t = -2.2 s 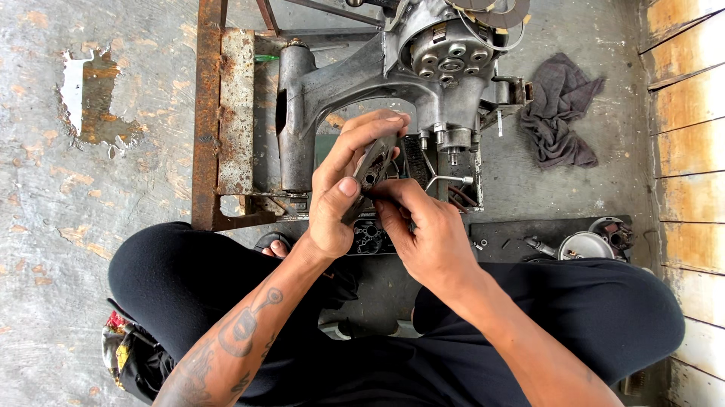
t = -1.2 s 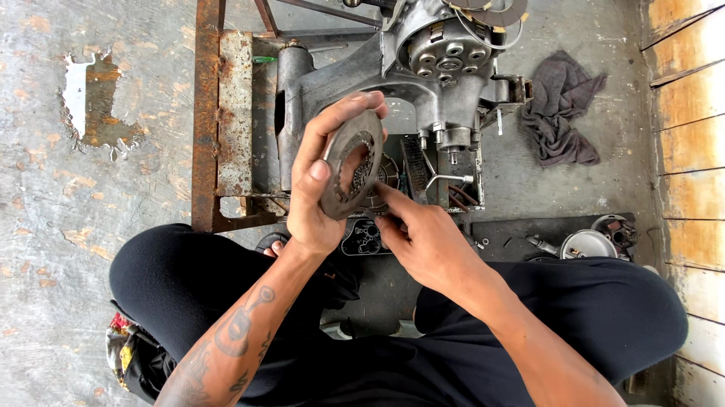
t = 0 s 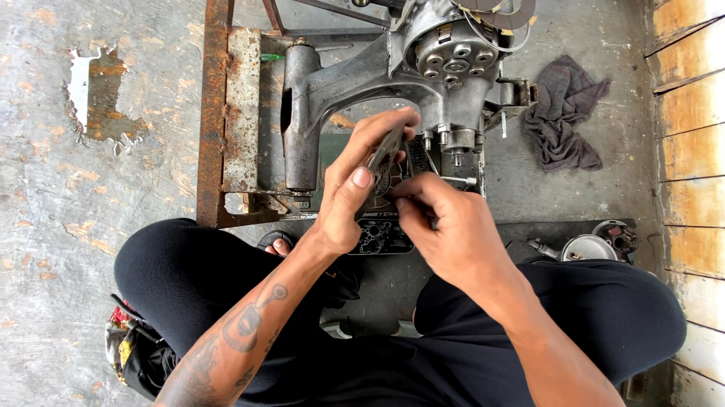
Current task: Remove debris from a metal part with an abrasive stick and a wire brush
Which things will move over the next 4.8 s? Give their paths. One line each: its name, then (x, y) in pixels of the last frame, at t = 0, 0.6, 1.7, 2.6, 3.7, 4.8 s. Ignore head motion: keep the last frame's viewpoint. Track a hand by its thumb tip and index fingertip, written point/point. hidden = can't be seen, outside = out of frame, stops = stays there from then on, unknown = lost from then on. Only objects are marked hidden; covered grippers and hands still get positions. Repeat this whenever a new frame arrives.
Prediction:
ring-shaped metal clutch plate: (381, 165) (366, 164) (369, 157) (387, 171) (379, 156) (362, 162)
small dark abrasive stick: (390, 198) hidden (398, 192) (391, 190) (410, 176) (399, 189)
left hand: (362, 171)/(406, 118) (347, 164)/(395, 114) (348, 161)/(388, 100) (376, 182)/(414, 123) (322, 160)/(388, 90) (344, 159)/(386, 102)
right hand: (398, 205)/(390, 196) (389, 208)/(381, 197) (402, 192)/(395, 177) (386, 198)/(381, 207) (416, 180)/(406, 179) (401, 198)/(397, 189)

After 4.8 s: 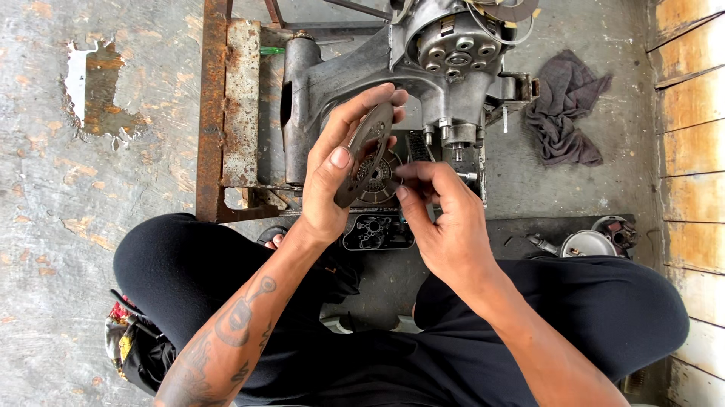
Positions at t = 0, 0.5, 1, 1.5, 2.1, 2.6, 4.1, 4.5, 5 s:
ring-shaped metal clutch plate: (364, 155) (379, 163) (372, 163) (371, 164) (382, 159) (384, 158) (378, 169) (343, 144) (384, 165)
small dark abrasive stick: (400, 183) (380, 188) (392, 185) (378, 190) (408, 174) (385, 181) (384, 188) (391, 183) (400, 178)
left hand: (346, 152)/(388, 94) (360, 167)/(405, 113) (353, 158)/(400, 110) (355, 165)/(403, 116) (344, 173)/(402, 93) (360, 169)/(408, 111) (354, 168)/(404, 122) (308, 147)/(355, 89) (354, 197)/(415, 110)
right hand: (402, 192)/(398, 183) (394, 192)/(386, 182) (400, 191)/(392, 180) (390, 193)/(385, 187) (406, 185)/(390, 157) (394, 185)/(390, 175) (391, 192)/(386, 184) (391, 214)/(378, 199) (399, 190)/(381, 176)

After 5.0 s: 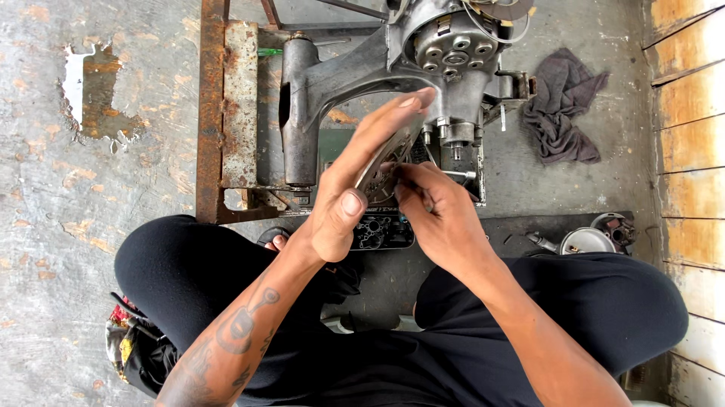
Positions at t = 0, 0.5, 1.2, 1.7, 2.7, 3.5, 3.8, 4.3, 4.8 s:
ring-shaped metal clutch plate: (383, 165) (364, 156) (363, 152) (369, 157) (382, 161) (371, 157) (378, 163) (365, 155) (362, 155)
small dark abrasive stick: (399, 177) (398, 175) (397, 177) (397, 178) (386, 185) (389, 186) (374, 185) (391, 176) (407, 168)
left hand: (353, 197)/(412, 110) (340, 167)/(388, 103) (326, 161)/(369, 91) (337, 173)/(389, 103) (360, 160)/(402, 108) (344, 147)/(385, 97) (358, 158)/(400, 111) (330, 154)/(378, 92) (333, 162)/(378, 89)
right hand: (398, 190)/(380, 176) (403, 185)/(400, 169) (387, 213)/(373, 177) (399, 192)/(386, 174) (398, 189)/(391, 179) (400, 190)/(393, 182) (388, 192)/(382, 182) (383, 208)/(374, 173) (403, 184)/(397, 156)

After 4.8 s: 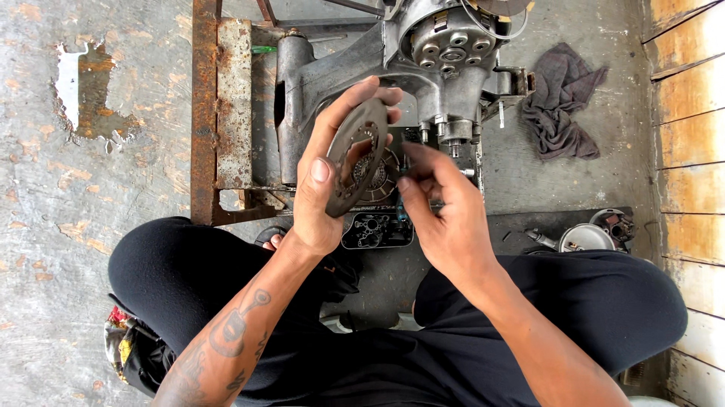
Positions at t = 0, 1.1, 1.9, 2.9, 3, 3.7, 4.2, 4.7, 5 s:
ring-shaped metal clutch plate: (357, 157) (353, 152) (369, 162) (377, 166) (376, 167) (344, 144) (369, 165) (337, 147) (376, 163)
small dark abrasive stick: (404, 167) (386, 186) (385, 188) (392, 179) (394, 177) (385, 181) (377, 184) (384, 190) (372, 188)
left hand: (326, 165)/(372, 89) (316, 147)/(365, 81) (340, 156)/(390, 98) (352, 178)/(395, 96) (353, 167)/(392, 91) (333, 146)/(368, 92) (356, 160)/(394, 109) (299, 139)/(340, 79) (363, 165)/(400, 113)
right hand: (400, 184)/(394, 156) (392, 193)/(384, 179) (394, 193)/(386, 177) (390, 190)/(374, 161) (390, 189)/(374, 164) (385, 209)/(385, 207) (389, 187)/(380, 179) (387, 203)/(375, 187) (385, 196)/(376, 181)

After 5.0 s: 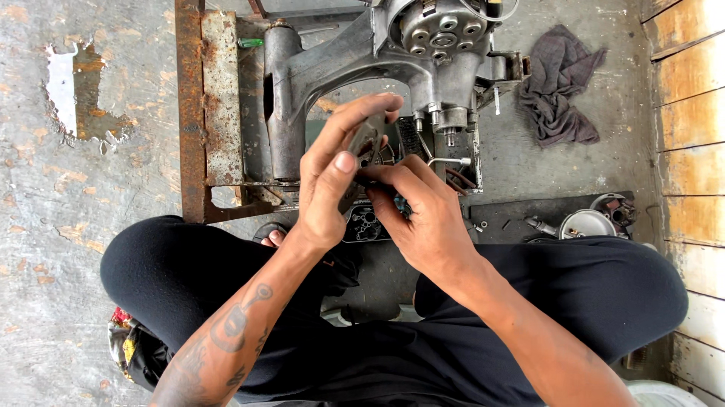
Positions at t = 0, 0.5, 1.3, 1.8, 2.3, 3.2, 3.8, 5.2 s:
ring-shaped metal clutch plate: (362, 154) (357, 148) (351, 153) (360, 155) (350, 147) (356, 147) (338, 153) (358, 149)
small dark abrasive stick: (362, 181) (374, 174) (390, 165) (363, 177) (371, 175) (383, 172) (389, 170) hidden
left hand: (347, 156)/(386, 102) (328, 146)/(372, 88) (322, 169)/(375, 95) (335, 159)/(385, 102) (323, 156)/(359, 88) (336, 200)/(361, 78) (314, 166)/(350, 77) (344, 151)/(386, 91)
right hand: (377, 189)/(367, 173) (383, 215)/(357, 178) (392, 182)/(376, 158) (378, 184)/(368, 169) (367, 227)/(345, 180) (393, 182)/(370, 158) (384, 183)/(373, 146) (384, 193)/(370, 185)

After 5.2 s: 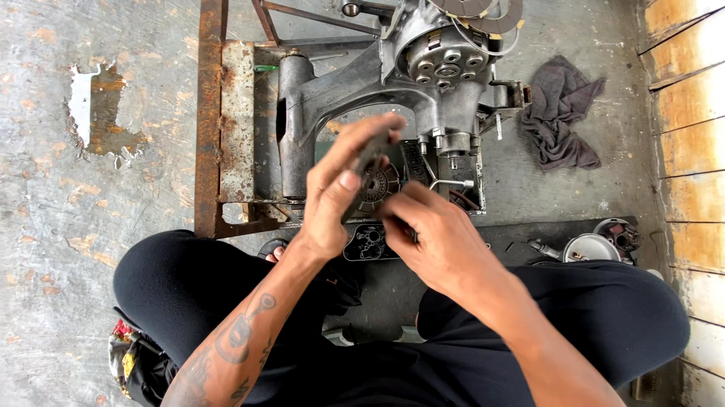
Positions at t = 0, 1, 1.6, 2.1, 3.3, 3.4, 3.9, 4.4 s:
ring-shaped metal clutch plate: (366, 172) (341, 166) (368, 175) (359, 176) (286, 144) (280, 143) (310, 146) (326, 158)
small dark abrasive stick: hidden hidden (396, 192) (381, 193) (339, 203) (350, 194) hidden hidden
wire brush: (416, 163) (416, 163) (416, 163) (416, 163) (416, 163) (416, 163) (416, 163) (417, 191)
left hand: (353, 174)/(393, 118) (321, 173)/(374, 118) (330, 221)/(381, 113) (337, 185)/(377, 115) (249, 137)/(288, 83) (242, 139)/(281, 84) (264, 128)/(313, 77) (288, 137)/(338, 90)
right hand: (390, 213)/(376, 204) (391, 234)/(377, 231) (395, 208)/(377, 174) (391, 203)/(385, 180) (343, 209)/(346, 203) (352, 198)/(353, 199) (408, 225)/(433, 204) (426, 225)/(438, 222)

